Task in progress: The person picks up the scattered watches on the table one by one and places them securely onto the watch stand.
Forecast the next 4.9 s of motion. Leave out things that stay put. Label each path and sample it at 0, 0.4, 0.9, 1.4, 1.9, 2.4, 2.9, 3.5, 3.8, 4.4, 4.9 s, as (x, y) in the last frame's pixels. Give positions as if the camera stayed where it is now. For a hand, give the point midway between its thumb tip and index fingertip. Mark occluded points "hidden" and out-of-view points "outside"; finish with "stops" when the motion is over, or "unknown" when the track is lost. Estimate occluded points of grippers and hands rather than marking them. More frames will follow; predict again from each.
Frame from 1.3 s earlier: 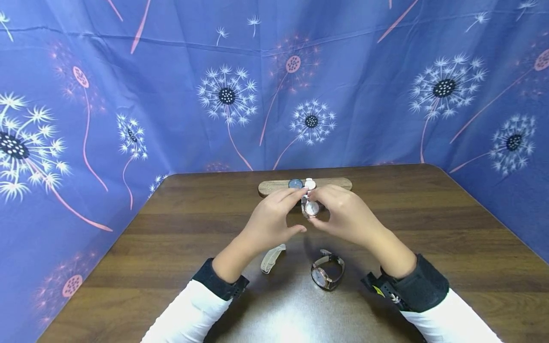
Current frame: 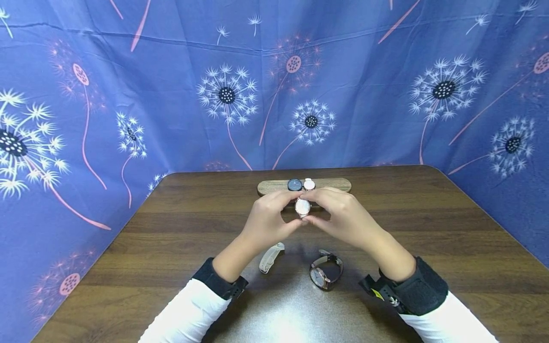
small white watch with rose-gold rim: (303, 207) (276, 188) (245, 182) (252, 187) (257, 186) (260, 187) (265, 186) (274, 186) (278, 186) stops
left hand: (309, 206) (284, 190) (252, 185) (257, 191) (264, 191) (267, 192) (272, 190) (281, 190) (285, 190) stops
right hand: (308, 211) (343, 179) (368, 178) (351, 183) (346, 187) stops

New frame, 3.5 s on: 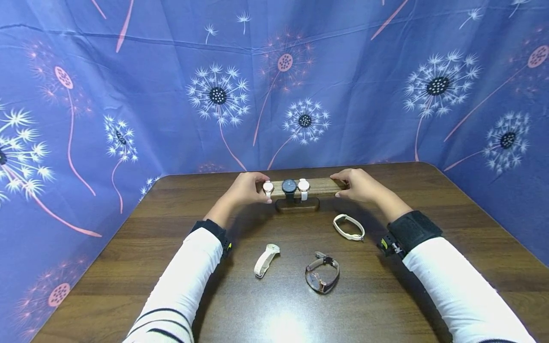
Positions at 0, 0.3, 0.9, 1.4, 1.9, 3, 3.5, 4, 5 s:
left hand: (275, 191) (279, 191) (283, 191) (282, 192) (282, 193) (279, 189) (264, 192) (262, 200) (263, 202)
right hand: (340, 186) (340, 186) (340, 186) (340, 186) (340, 186) (341, 187) (350, 196) (340, 213) (337, 221)

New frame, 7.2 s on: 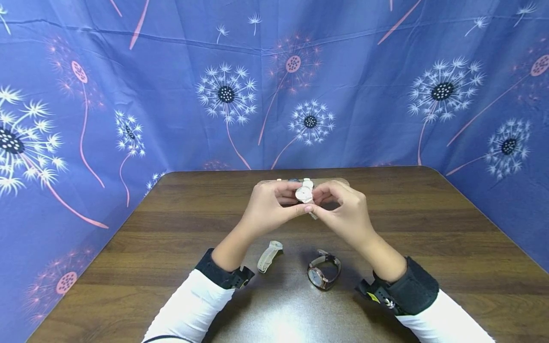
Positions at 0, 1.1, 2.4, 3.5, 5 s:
cream watch with angular face: (305, 193) (302, 204) (350, 175) (353, 185) (341, 185)
left hand: (314, 198) (311, 205) (276, 180) (262, 189) (264, 189)
right hand: (316, 203) (310, 206) (356, 174) (358, 186) (345, 186)

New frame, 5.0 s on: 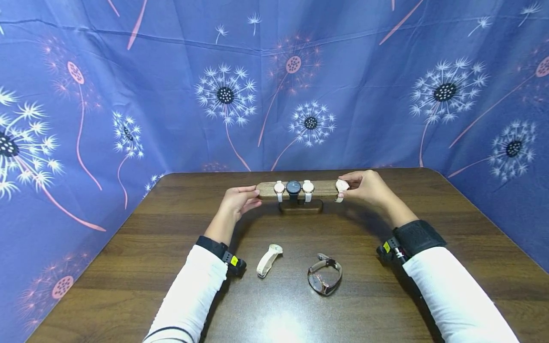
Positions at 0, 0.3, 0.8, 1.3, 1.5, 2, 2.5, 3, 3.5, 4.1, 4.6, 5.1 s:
cream watch with angular face: (341, 188) (338, 187) (334, 188) (329, 187) (326, 187) (323, 187) (321, 188) (319, 187) stops
cream watch with angular face: (269, 260) (269, 260) (269, 260) (269, 260) (269, 260) (269, 260) (269, 260) (269, 260) (269, 260) (269, 260) (268, 256) (278, 234)
left hand: (263, 191) (263, 191) (263, 191) (263, 191) (263, 191) (263, 191) (263, 191) (262, 191) (268, 210) (270, 262) (267, 253) (277, 235)
right hand: (346, 188) (344, 188) (339, 188) (332, 188) (329, 188) (325, 189) (323, 190) (325, 188) (331, 200) (340, 209) (338, 214) (329, 212)

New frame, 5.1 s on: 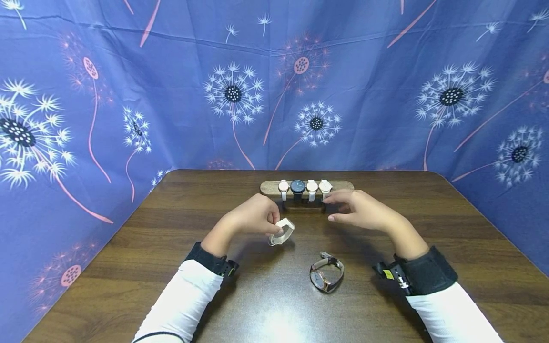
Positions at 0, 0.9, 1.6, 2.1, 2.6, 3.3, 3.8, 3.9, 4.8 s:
cream watch with angular face: (281, 232) (306, 201) (304, 200) (308, 200) (312, 201) (308, 205) (300, 202) (297, 201) (256, 182)
left hand: (281, 232) (302, 207) (303, 208) (307, 209) (315, 201) (313, 204) (306, 203) (303, 202) (260, 182)
right hand: (333, 211) (311, 203) (311, 204) (313, 204) (315, 203) (310, 209) (316, 208) (319, 205) (359, 187)

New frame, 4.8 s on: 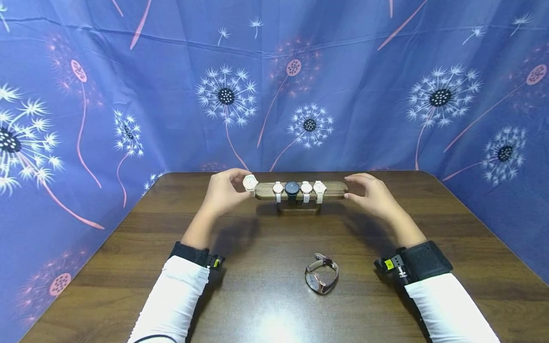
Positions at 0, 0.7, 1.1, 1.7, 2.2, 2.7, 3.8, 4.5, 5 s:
cream watch with angular face: (250, 184) (252, 189) (256, 189) (258, 190) (261, 190) (264, 190) stops
left hand: (254, 184) (257, 192) (260, 192) (264, 191) (267, 190) (271, 190) (273, 190) (266, 187) (260, 188)
right hand: (352, 188) (345, 189) (343, 189) (343, 190) (344, 189) (343, 189) (343, 189) (341, 189) (323, 247)

